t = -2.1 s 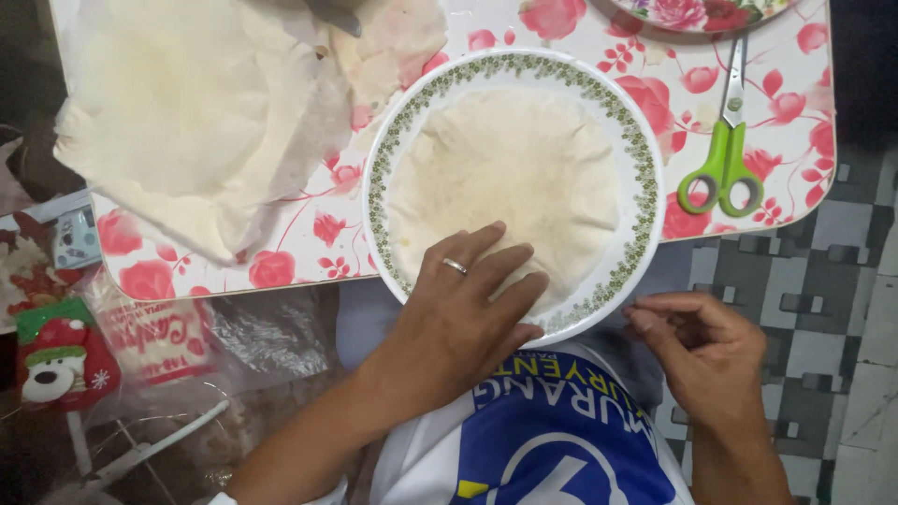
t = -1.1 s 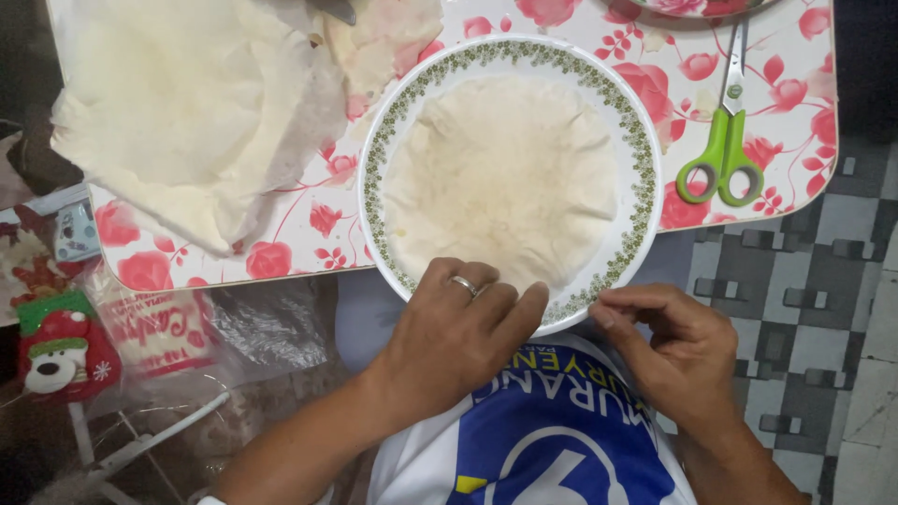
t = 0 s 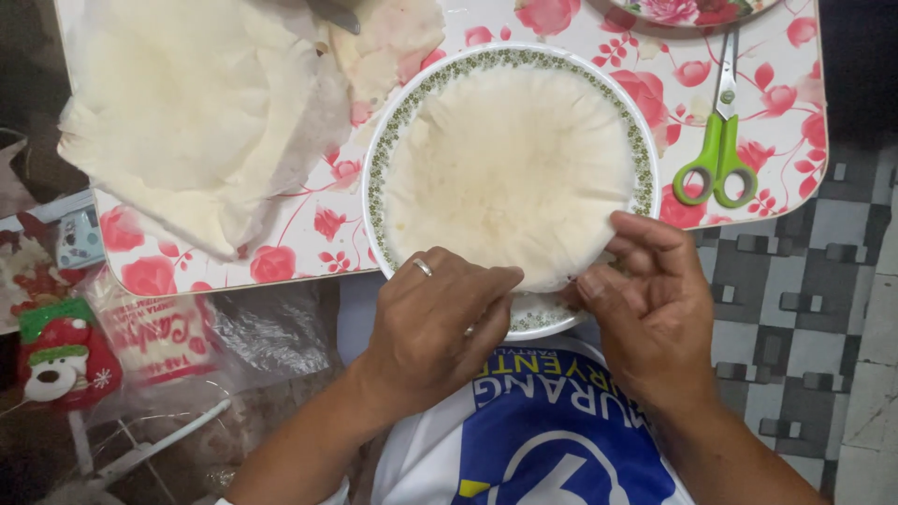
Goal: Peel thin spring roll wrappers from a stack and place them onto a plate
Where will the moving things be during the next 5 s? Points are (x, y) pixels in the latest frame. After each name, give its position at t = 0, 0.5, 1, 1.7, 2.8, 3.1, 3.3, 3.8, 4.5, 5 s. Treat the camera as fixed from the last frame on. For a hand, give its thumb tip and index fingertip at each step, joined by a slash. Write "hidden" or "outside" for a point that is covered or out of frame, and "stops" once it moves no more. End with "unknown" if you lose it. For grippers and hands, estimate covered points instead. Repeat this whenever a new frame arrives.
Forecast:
thin round spring roll wrapper: (509, 178) (501, 173) (505, 172) (491, 175) (492, 177) (492, 175) (490, 174) (488, 177) (499, 165) (509, 167)
left hand: (508, 290)/(514, 280) (515, 304)/(512, 276) (536, 300)/(533, 272) (534, 286)/(528, 257) (508, 255)/(528, 235) (500, 237)/(511, 217) (509, 246)/(518, 219) (512, 247)/(509, 248) (528, 274)/(524, 269) (559, 285)/(558, 249)
right hand: (589, 279)/(615, 225) (551, 292)/(613, 195) (547, 289)/(604, 201) (533, 289)/(583, 211) (532, 290)/(593, 203) (534, 293)/(619, 181) (541, 280)/(608, 177) (542, 276)/(608, 171) (562, 259)/(623, 202) (571, 263)/(628, 221)

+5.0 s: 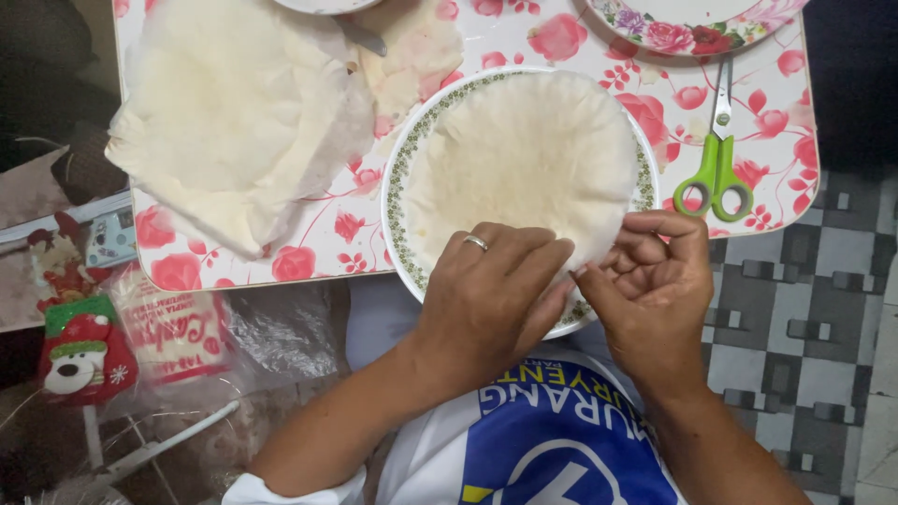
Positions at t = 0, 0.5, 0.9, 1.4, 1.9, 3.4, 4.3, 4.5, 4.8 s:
left hand: (567, 283)/(566, 248) (546, 264)/(554, 251) (529, 240)/(535, 233) (542, 272)/(550, 245) (544, 282)/(550, 255) (527, 247)/(533, 229) (511, 227)/(515, 207) (513, 232)/(515, 212) (523, 239)/(524, 215)
right hand: (579, 266)/(632, 227) (578, 265)/(622, 254) (570, 265)/(577, 241) (579, 264)/(580, 244) (581, 264)/(589, 242) (557, 275)/(593, 227) (557, 272)/(577, 239) (546, 276)/(560, 232) (547, 274)/(562, 232)

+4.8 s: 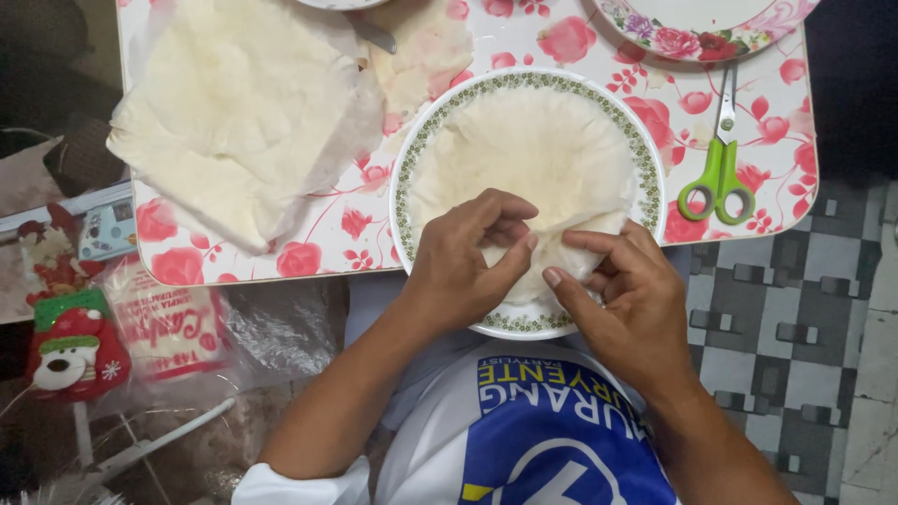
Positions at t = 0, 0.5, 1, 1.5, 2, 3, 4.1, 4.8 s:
left hand: (532, 240)/(534, 216) (522, 229)/(527, 205) (535, 248)/(543, 206) (532, 245)/(540, 204) (520, 237)/(529, 201) (530, 238)/(541, 204) (529, 247)/(546, 218) (485, 265)/(496, 232)
right hand: (554, 275)/(569, 233) (547, 278)/(560, 237) (544, 282)/(549, 240) (541, 283)/(549, 239) (548, 281)/(551, 245) (555, 282)/(559, 257) (556, 250)/(575, 211) (534, 237)/(553, 235)

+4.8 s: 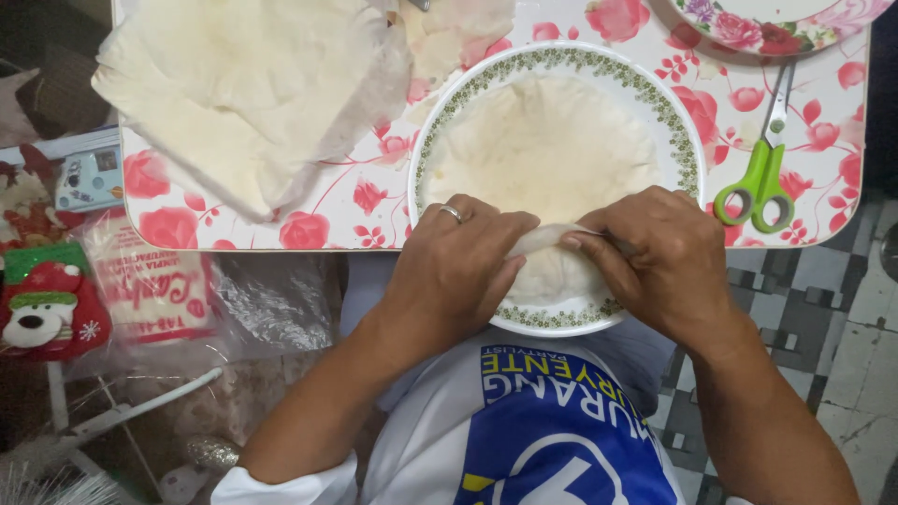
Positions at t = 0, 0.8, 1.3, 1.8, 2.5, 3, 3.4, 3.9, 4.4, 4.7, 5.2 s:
thin round spring roll wrapper: (543, 171) (553, 171) (555, 170) (554, 166) (552, 172) (548, 168) (544, 160) (542, 153) (545, 145) stops
left hand: (512, 258)/(529, 224) (518, 242)/(508, 229) (522, 230)/(503, 223) (523, 215)/(507, 198) (545, 320)/(543, 298) (571, 327)/(553, 281) (576, 338)/(553, 275) (566, 330)/(542, 269) (566, 330)/(542, 269) (560, 331)/(533, 261) (577, 289)/(548, 238)
right hand: (565, 233)/(585, 232) (557, 236)/(577, 222) (566, 222)/(583, 212) (568, 218)/(602, 218) (549, 228)/(551, 220) (540, 229)/(543, 224) (536, 221)/(550, 219) (555, 202)/(565, 192) (576, 177)/(591, 174) (572, 181)/(578, 176) (583, 205)/(563, 189)

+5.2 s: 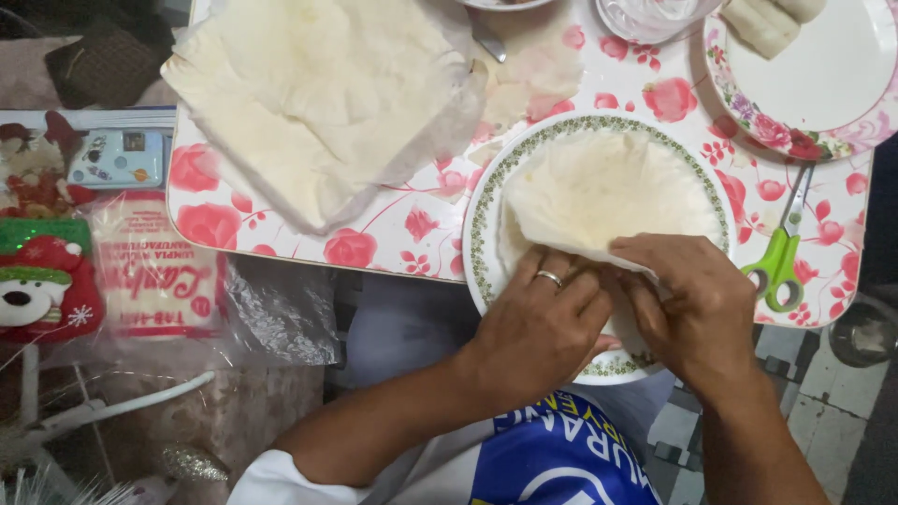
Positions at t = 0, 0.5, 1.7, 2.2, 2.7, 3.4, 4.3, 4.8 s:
thin round spring roll wrapper: (605, 203) (603, 197) (622, 196) (610, 202) (614, 198) (630, 196) (639, 183) (693, 213)
left hand: (618, 346)/(600, 294) (611, 344)/(595, 304) (609, 340)/(591, 308) (619, 322)/(602, 280) (612, 291)/(596, 278) (609, 285)/(590, 285) (677, 257)/(673, 254) (703, 202)/(705, 206)
right hand: (629, 267)/(616, 249) (641, 240)/(653, 249) (686, 206)/(690, 217) (643, 275)/(652, 229) (657, 238)/(669, 235) (675, 221)/(691, 205) (675, 226)/(686, 222) (709, 241)/(746, 220)

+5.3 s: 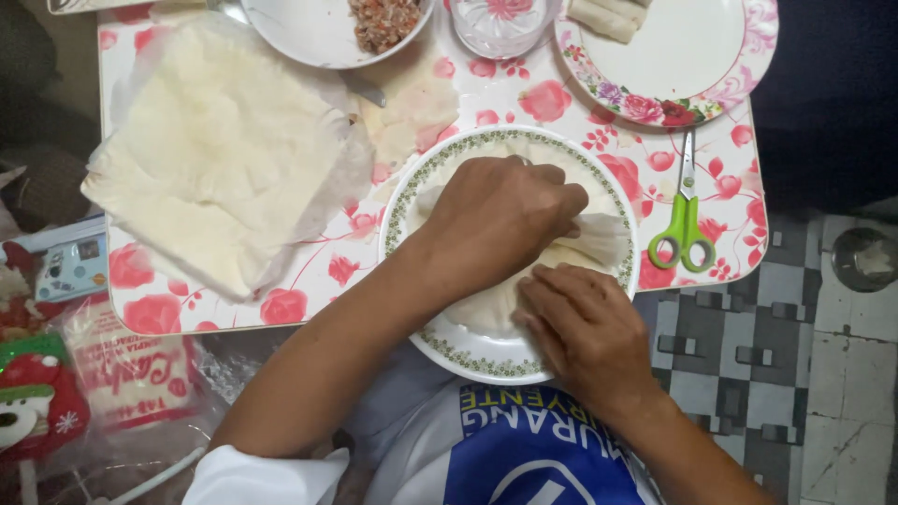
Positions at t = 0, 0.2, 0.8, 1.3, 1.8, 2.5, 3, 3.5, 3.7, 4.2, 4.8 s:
thin round spring roll wrapper: (561, 210) (569, 212) (555, 198) (542, 183) (542, 187) (532, 173) (523, 162) (520, 151) (516, 145) (508, 137) (502, 128)
left hand: (569, 220)/(549, 213) (572, 220)/(546, 211) (553, 187)/(541, 182) (534, 154)/(526, 150) (543, 160)/(527, 155) (522, 138)/(506, 138) (521, 131)/(464, 143) (513, 113)/(459, 132) (507, 108)/(451, 127) (496, 96)/(435, 122) (482, 86)/(425, 120)
right hand: (520, 306)/(525, 285) (514, 307)/(522, 278) (515, 305)/(518, 276) (517, 303)/(520, 278) (502, 286)/(514, 251) stops

